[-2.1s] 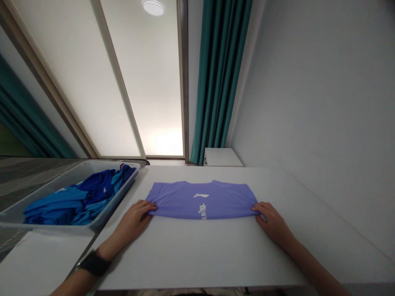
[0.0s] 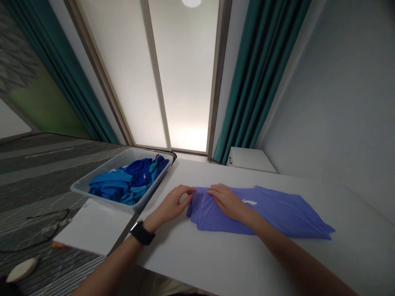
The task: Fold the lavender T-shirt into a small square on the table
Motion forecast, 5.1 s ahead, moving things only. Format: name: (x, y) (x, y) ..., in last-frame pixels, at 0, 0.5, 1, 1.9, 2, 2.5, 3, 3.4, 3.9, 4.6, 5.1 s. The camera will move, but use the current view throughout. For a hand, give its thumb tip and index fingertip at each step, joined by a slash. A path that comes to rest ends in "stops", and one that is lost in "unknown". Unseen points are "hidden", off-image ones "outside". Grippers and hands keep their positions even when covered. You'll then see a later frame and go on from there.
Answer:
left hand: (192, 195)/(196, 193) (188, 194)/(191, 195) (190, 196)/(193, 196) (185, 233)/(196, 220) (182, 235)/(194, 221) (187, 231)/(199, 226) (186, 224)/(197, 220) (189, 230)/(200, 222) (188, 230)/(199, 225) (201, 219)/(204, 216) (199, 186)/(201, 188)
right hand: (215, 197)/(205, 195) (208, 197)/(198, 195) (200, 205)/(200, 207) (200, 218)/(197, 221) (198, 226)/(193, 221) (210, 208)/(198, 209) (208, 206)/(196, 207) (213, 190)/(208, 188) (214, 184)/(212, 185) (215, 182)/(211, 182) (209, 218)/(202, 213)

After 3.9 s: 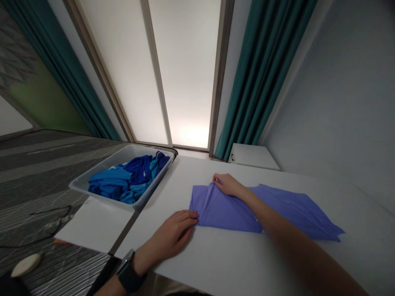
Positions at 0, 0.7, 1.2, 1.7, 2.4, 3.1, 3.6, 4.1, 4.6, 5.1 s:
left hand: (190, 229)/(200, 225) (202, 218)/(206, 215) (201, 185)/(203, 187) (211, 184)/(209, 187) (204, 182)/(205, 182) (187, 214)/(186, 222) (190, 215)/(191, 221) (190, 206)/(190, 209) (195, 212)/(195, 208) (191, 219)/(192, 222)
right hand: (216, 182)/(213, 183) (217, 180)/(212, 180) (210, 218)/(204, 212) (208, 227)/(199, 211) (206, 242)/(196, 218) stops

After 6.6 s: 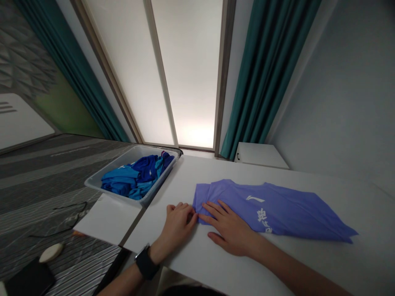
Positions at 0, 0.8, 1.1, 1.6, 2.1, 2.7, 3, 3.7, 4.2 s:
left hand: (195, 214)/(193, 221) (194, 213)/(200, 213) (196, 213)/(198, 215) (194, 215)/(200, 212) (193, 246)/(204, 220) (198, 236)/(207, 213) (198, 237)/(206, 212) (205, 224)/(214, 202) (234, 212)/(232, 192)
right hand: (209, 235)/(198, 217) (209, 236)/(200, 222) (209, 237)/(200, 223) (210, 233)/(201, 211) (211, 226)/(206, 204) (220, 182)/(219, 181) (221, 178)/(220, 179) (236, 182)/(233, 175) (255, 198)/(251, 185)

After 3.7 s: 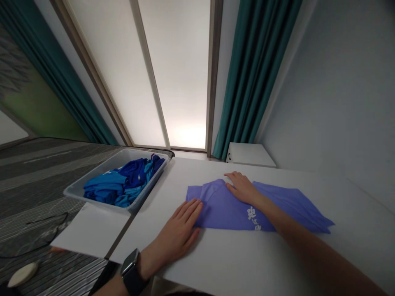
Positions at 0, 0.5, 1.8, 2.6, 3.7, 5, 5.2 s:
lavender T-shirt: (251, 206) (249, 206) (224, 206) (224, 206) (217, 202) stops
left hand: (196, 227)/(204, 205) (225, 213)/(222, 193) (205, 207)/(207, 188) (228, 220)/(222, 197) (255, 208)/(269, 205) (270, 198)/(267, 198) (264, 196)/(265, 197)
right hand: (226, 183)/(224, 176) (245, 197)/(241, 185) (237, 204)/(234, 190) (233, 209)/(231, 194) (296, 225)/(284, 225) (305, 239)/(296, 240) (306, 242)/(295, 238)

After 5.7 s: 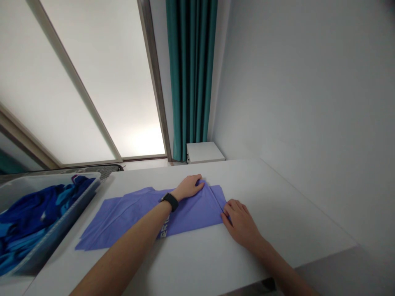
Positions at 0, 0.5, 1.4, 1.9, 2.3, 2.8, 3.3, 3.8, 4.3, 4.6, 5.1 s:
lavender T-shirt: (162, 213) (162, 213) (161, 213) (164, 213) (164, 212) (163, 212) (169, 211) stops
left hand: (203, 183)/(201, 184) (200, 182)/(200, 183) (206, 183)/(206, 184) (215, 207)/(215, 193) (212, 204)/(210, 189) (191, 209)/(191, 192) (140, 200)/(139, 190) (131, 199)/(132, 198) (129, 197)/(131, 197) stops
right hand: (224, 213)/(224, 216) (228, 215)/(217, 205) (221, 219)/(213, 207) (222, 218)/(215, 207) (222, 219)/(214, 206) (215, 208)/(208, 197) (192, 202)/(191, 188) (202, 195)/(199, 187) (213, 192)/(210, 184) (217, 187)/(213, 186) (211, 186)/(211, 186)

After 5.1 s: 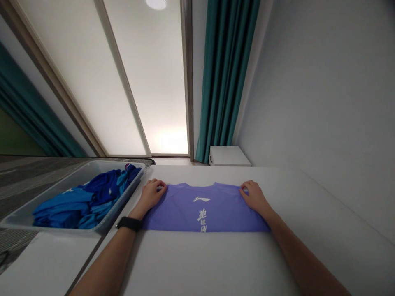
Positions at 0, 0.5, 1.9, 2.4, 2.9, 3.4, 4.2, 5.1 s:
lavender T-shirt: (202, 208) (202, 207) (202, 208) (202, 210) (202, 211) (202, 209) (203, 209) (206, 226)
left hand: (165, 187)/(165, 188) (165, 187)/(168, 184) (168, 189)/(170, 188) (159, 195)/(162, 193) (153, 201)/(151, 205) (166, 187)/(166, 188) (167, 189)/(166, 191) (163, 201)/(161, 204)
right hand: (241, 189)/(241, 190) (242, 190)/(236, 188) (242, 191)/(235, 190) (250, 196)/(242, 193) (256, 208)/(256, 212) (242, 190)/(238, 188) (239, 190)/(238, 193) (244, 196)/(244, 202)

